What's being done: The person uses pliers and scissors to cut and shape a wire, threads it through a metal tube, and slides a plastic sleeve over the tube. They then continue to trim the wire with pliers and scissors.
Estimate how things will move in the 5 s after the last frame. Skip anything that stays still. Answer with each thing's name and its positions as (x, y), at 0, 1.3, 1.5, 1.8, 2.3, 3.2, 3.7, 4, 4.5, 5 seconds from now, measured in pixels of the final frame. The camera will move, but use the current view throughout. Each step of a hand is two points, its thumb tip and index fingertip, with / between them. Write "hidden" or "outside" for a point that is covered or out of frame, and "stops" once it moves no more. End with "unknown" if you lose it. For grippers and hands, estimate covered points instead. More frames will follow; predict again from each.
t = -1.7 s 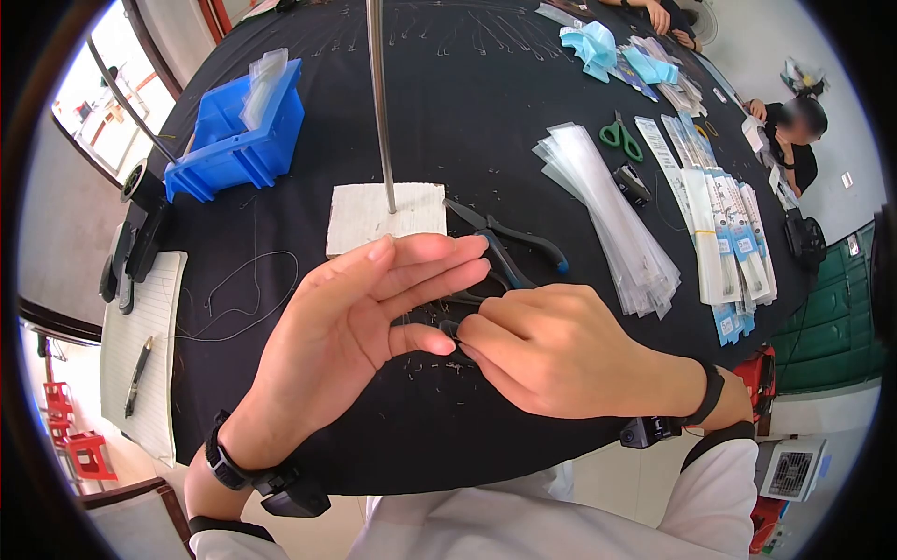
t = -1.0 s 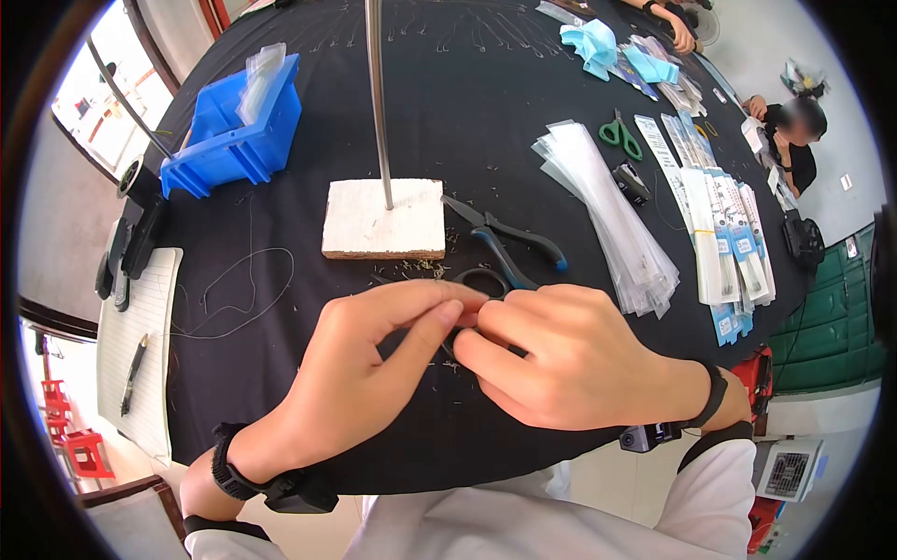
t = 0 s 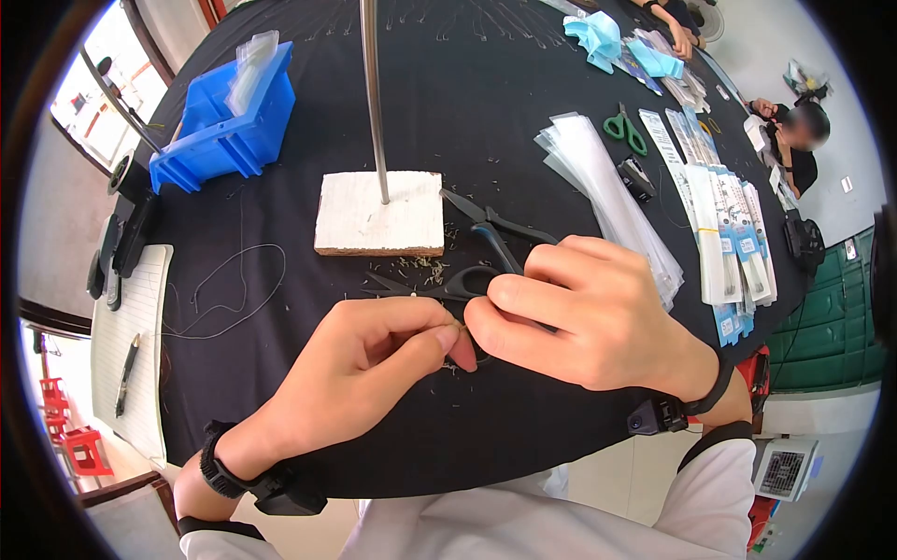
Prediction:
black and blue pliers: (498, 227) (507, 230) (480, 254) (472, 261) (475, 270) (486, 271) (489, 247) (487, 276) (477, 296) (489, 275)
small metal hook with thin line: (462, 325) (400, 255) (397, 254) (398, 257) (399, 261) (407, 264) (453, 310) (459, 318) (431, 291) (402, 262)
left hand: (443, 338)/(463, 358) (380, 273)/(408, 297) (379, 269)/(407, 293) (381, 270)/(409, 293) (389, 273)/(416, 297) (394, 277)/(411, 310) (425, 312)/(442, 338) (439, 326)/(450, 345) (438, 329)/(453, 327) (378, 290)/(386, 283)
right hand: (512, 325)/(491, 319) (499, 268)/(509, 261) (493, 285)/(492, 257) (494, 290)/(495, 258) (480, 304)/(509, 282) (488, 295)/(518, 282) (479, 308)/(473, 282) (481, 318)/(478, 299) (486, 314)/(488, 292) (498, 317)/(474, 301)

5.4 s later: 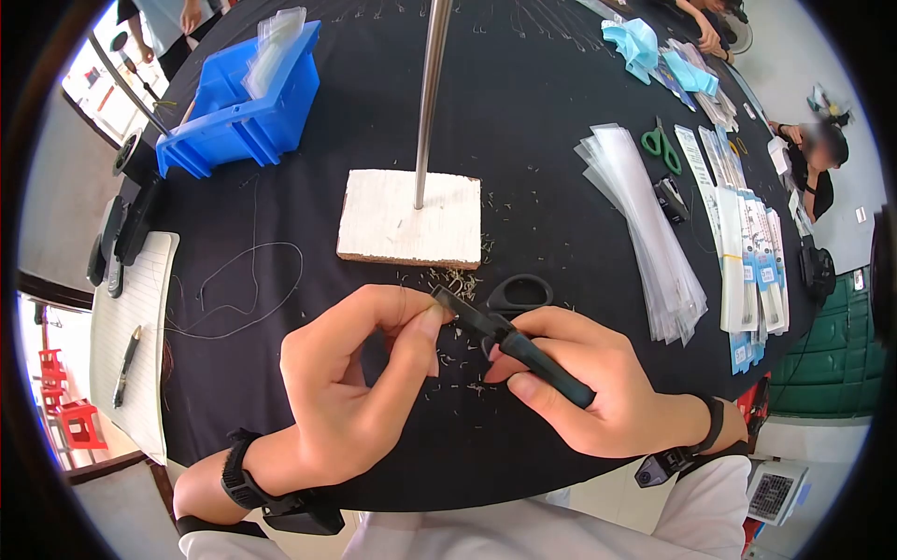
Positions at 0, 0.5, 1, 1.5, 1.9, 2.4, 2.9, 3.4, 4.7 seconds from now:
black and blue pliers: (513, 343) (512, 336) (507, 330) (502, 336) (516, 324) (515, 331) (517, 334) (523, 338) (510, 347)
left hand: (421, 323)/(430, 316) (426, 317)/(427, 312) (429, 312)/(428, 310) (429, 316)/(432, 311) (430, 306)/(441, 310) (429, 307)/(435, 309) (426, 311)/(428, 313) stops
right hand: (516, 385)/(504, 366) (510, 388)/(517, 363) (508, 385)/(513, 365) (506, 384)/(516, 367) (519, 372)/(512, 352) (518, 372)/(524, 359) (526, 370)/(526, 373) (527, 390)/(525, 382) (517, 394)/(525, 387)

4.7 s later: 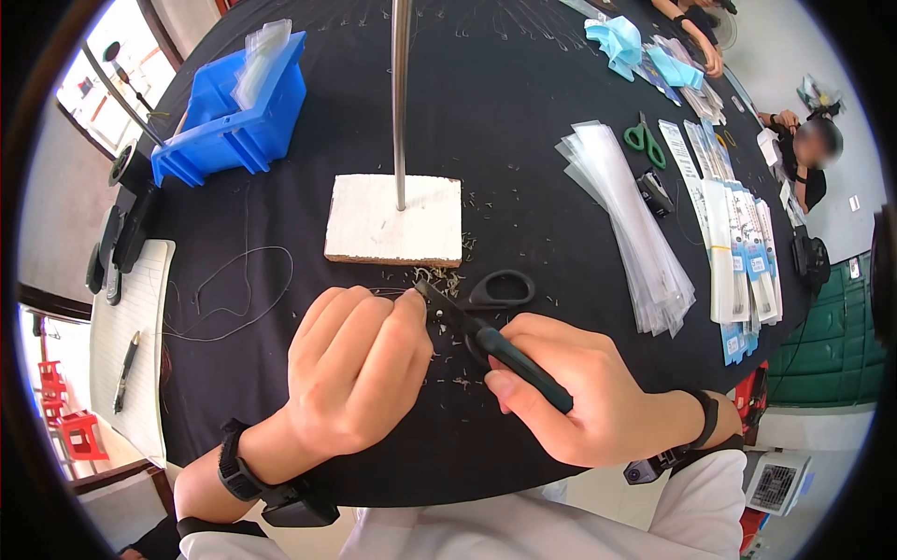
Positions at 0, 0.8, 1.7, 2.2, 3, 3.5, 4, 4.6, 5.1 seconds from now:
black and blue pliers: (489, 339) (506, 298) (499, 308) (495, 302) (516, 309) (514, 307) (542, 238) (526, 246) (526, 246)
small metal hook with thin line: (419, 287) (416, 267) (425, 283) (417, 278) (441, 294) (438, 296) (467, 319) (488, 368) (489, 377)
left hand: (404, 311)/(414, 296) (393, 285)/(409, 290) (408, 300)/(421, 301) (403, 298)/(420, 297) (413, 305)/(430, 299) (413, 308)/(427, 305) (433, 330)/(446, 324) (459, 370)/(471, 361) (458, 380)/(472, 367)
right hand: (497, 384)/(506, 378) (503, 349)/(515, 316) (495, 357)/(515, 327) (497, 350)/(513, 317) (516, 341)/(537, 324) (519, 333)/(531, 330) (533, 278)/(558, 257) (504, 372)/(515, 360) (505, 381)/(513, 367)

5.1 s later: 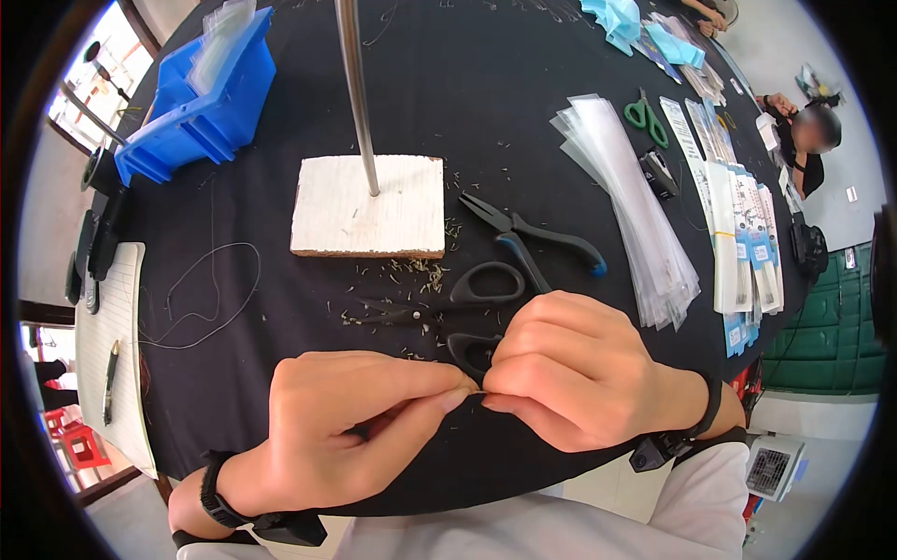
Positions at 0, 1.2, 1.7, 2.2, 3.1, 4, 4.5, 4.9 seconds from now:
black scissors: (448, 318) (448, 318) (448, 318) (448, 318) (448, 318) (486, 328) (467, 363) (466, 363)
small metal hook with thin line: (476, 392) (478, 386) (481, 392) (479, 393) (472, 399) (378, 317) (390, 322) (384, 315)
left hand: (441, 397)/(456, 383) (438, 383)/(452, 376) (443, 394)/(457, 381) (455, 391)/(456, 379) (444, 391)/(448, 385) (335, 298)/(341, 299) (350, 303)/(357, 305) (338, 297)/(352, 300)
right hand: (495, 392)/(504, 380) (507, 396)/(509, 388) (489, 398)/(500, 387) (495, 390)/(496, 389) (501, 373)/(491, 375) (497, 400)/(502, 352) (495, 430)/(468, 376) (491, 426)/(470, 377)

